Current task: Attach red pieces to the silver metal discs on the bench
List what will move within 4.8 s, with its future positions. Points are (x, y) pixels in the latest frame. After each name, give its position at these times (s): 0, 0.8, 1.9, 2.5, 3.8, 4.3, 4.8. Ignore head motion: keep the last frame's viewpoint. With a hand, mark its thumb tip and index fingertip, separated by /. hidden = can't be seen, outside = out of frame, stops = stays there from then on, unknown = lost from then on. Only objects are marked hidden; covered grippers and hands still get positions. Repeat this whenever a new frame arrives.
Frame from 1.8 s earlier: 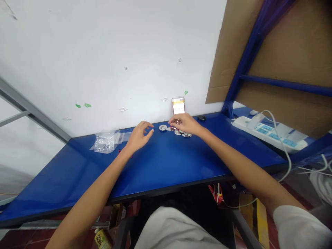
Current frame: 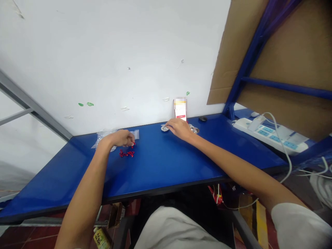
small red piece: (133, 145) hidden (157, 132) (161, 134) (158, 133) stops
left hand: (131, 146)/(133, 146) (151, 127)/(153, 128) (158, 132)/(156, 130) (163, 136)/(164, 136) (160, 133)/(162, 131) (159, 133)/(161, 133) (159, 133)/(158, 133)
right hand: (167, 126)/(165, 127) (165, 131)/(161, 130) (163, 130)/(165, 129) (163, 132)/(165, 130) (163, 132)/(166, 131) (162, 132)/(164, 131) (161, 135)/(161, 131)

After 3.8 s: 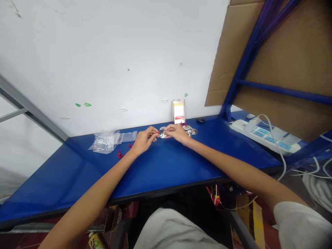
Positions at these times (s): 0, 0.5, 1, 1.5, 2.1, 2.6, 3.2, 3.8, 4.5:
silver metal disc: (163, 133) (161, 134) (160, 134) (160, 133) (163, 132) (184, 125) hidden hidden hidden
silver metal disc: hidden hidden hidden hidden hidden (164, 129) (162, 129) (162, 130) (156, 142)
small red piece: (157, 134) (158, 133) (157, 132) (159, 133) (164, 134) hidden hidden hidden hidden
left hand: (159, 134)/(161, 132) (158, 134)/(160, 134) (158, 134)/(157, 134) (159, 134)/(160, 134) (160, 135)/(163, 132) (147, 134)/(147, 133) (135, 147)/(140, 145) (143, 130)/(145, 129) (150, 134)/(152, 134)
right hand: (162, 133)/(165, 132) (160, 133)/(163, 133) (160, 136)/(160, 132) (160, 134)/(160, 132) (165, 129)/(165, 128) (185, 127)/(183, 126) (167, 135)/(162, 131) (166, 131)/(165, 132) (160, 143)/(156, 143)

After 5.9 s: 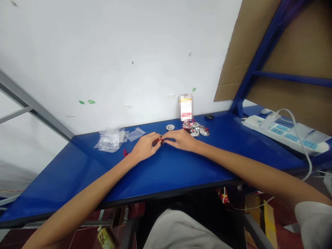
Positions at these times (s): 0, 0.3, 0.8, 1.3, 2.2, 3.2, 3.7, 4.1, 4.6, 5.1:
silver metal disc: (161, 139) (160, 138) (159, 139) (158, 137) (160, 137) (186, 125) hidden hidden hidden hidden
silver metal disc: (170, 127) (170, 127) (170, 127) (170, 127) (170, 127) (170, 127) (167, 128) (168, 128) (162, 133) (164, 138)
small red piece: hidden hidden hidden hidden hidden hidden (136, 153) (136, 150) (149, 142) (147, 139)
left hand: (160, 142)/(160, 144) (160, 139)/(160, 141) (160, 139)/(160, 142) (162, 138)/(161, 142) (163, 140)/(157, 140) (137, 128)/(133, 135) (136, 155)/(136, 153) (135, 151)/(134, 151) (149, 145)/(144, 145) (150, 142)/(143, 142)
right hand: (166, 141)/(161, 140) (163, 141)/(160, 134) (163, 141)/(160, 137) (163, 139)/(160, 137) (164, 136)/(163, 138) (183, 126)/(182, 126) (170, 131)/(168, 130) (171, 130)/(171, 131) (166, 135)/(164, 134) (167, 139)/(163, 139)

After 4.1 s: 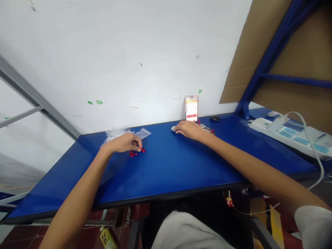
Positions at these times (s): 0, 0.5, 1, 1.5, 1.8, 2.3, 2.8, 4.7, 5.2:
silver metal disc: (174, 129) (170, 134) (171, 139) (166, 138) (165, 138) (164, 138) (164, 139) (163, 142) (163, 142)
small red piece: (143, 150) (156, 142) (153, 139) (159, 136) (158, 138) (158, 139) (159, 140) (162, 138) (162, 138)
left hand: (141, 151)/(140, 150) (156, 145)/(151, 145) (156, 143)/(150, 142) (159, 138)/(161, 137) (161, 140)/(162, 138) (160, 140)/(160, 140) (162, 141)/(162, 141) (163, 138)/(165, 139) (164, 139)/(164, 140)
right hand: (177, 131)/(176, 132) (173, 136)/(171, 135) (173, 139)/(170, 140) (171, 144)/(166, 139) (168, 142)/(165, 138) (166, 144)/(162, 135) (165, 140)/(162, 136) unknown

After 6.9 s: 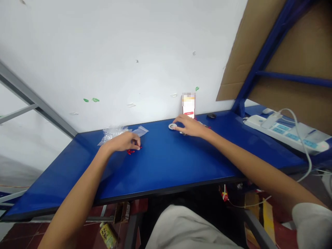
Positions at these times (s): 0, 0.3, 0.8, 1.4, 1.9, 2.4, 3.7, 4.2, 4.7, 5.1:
silver metal disc: (172, 126) (171, 126) (175, 119) (172, 132) (171, 132) (170, 134) (190, 128) (182, 138) stops
small red piece: (139, 148) (144, 140) (152, 132) (168, 133) (167, 134) (167, 136) hidden (181, 137) stops
small red piece: hidden hidden hidden hidden hidden hidden hidden (134, 151) (160, 130) (163, 131)
left hand: (140, 149)/(140, 149) (146, 142)/(144, 142) (154, 132)/(154, 132) (167, 134)/(169, 134) (167, 134)/(169, 136) (170, 133)/(167, 138) (145, 136)/(146, 137) (134, 152)/(134, 153) (160, 132)/(162, 131) (165, 133)/(163, 134)
right hand: (174, 128)/(173, 126) (174, 129)/(174, 131) (174, 120)/(174, 121) (173, 136)/(169, 134) (170, 137)/(167, 131) (169, 136)/(167, 134) (188, 126)/(186, 127) (177, 127)/(174, 127) (176, 126)/(177, 127) (177, 125)/(174, 124)

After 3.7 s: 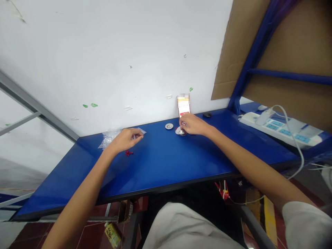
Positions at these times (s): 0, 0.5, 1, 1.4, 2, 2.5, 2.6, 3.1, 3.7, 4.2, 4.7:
silver metal disc: (181, 129) (173, 139) stops
silver metal disc: (169, 126) (168, 125) (168, 125) (168, 124) (162, 131) (162, 134) (162, 135) (160, 134) (157, 132) (166, 137) (184, 124)
small red piece: hidden (132, 152) (156, 131) (159, 132) (161, 133) (162, 134) (162, 134) (161, 134) (159, 133) (165, 136) hidden
left hand: (142, 137)/(143, 138) (132, 153)/(132, 154) (156, 133)/(157, 132) (160, 134)/(158, 134) (160, 133)/(161, 133) (161, 136)/(162, 137) (161, 136)/(162, 136) (161, 139)/(161, 141) (161, 133)/(160, 134) (164, 138)/(165, 136) (147, 136)/(146, 139)
right hand: (183, 125)/(182, 127) (173, 127)/(170, 127) (173, 126)/(173, 127) (172, 125)/(170, 125) (166, 134)/(162, 133) (165, 135)/(161, 135) (165, 136)/(161, 135) (165, 138)/(162, 138) (163, 132)/(160, 133) (168, 133)/(165, 135) (186, 127)/(184, 128)

